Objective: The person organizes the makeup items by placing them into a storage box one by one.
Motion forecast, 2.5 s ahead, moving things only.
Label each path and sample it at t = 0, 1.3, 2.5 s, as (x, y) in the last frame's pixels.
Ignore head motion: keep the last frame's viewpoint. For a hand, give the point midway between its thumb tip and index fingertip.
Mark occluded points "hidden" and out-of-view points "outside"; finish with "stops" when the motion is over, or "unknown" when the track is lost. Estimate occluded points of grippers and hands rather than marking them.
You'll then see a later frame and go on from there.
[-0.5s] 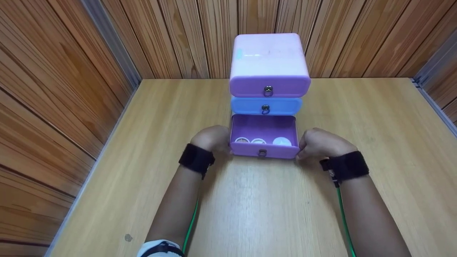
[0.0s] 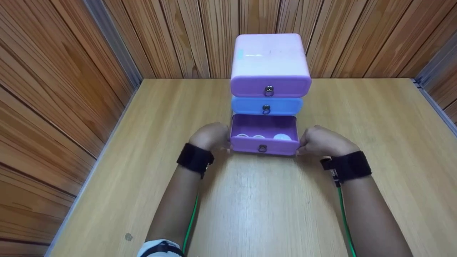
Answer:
purple plastic drawer: (264, 138) (264, 126) (264, 123)
left hand: (231, 150) (234, 131) (240, 126)
right hand: (303, 156) (300, 134) (299, 129)

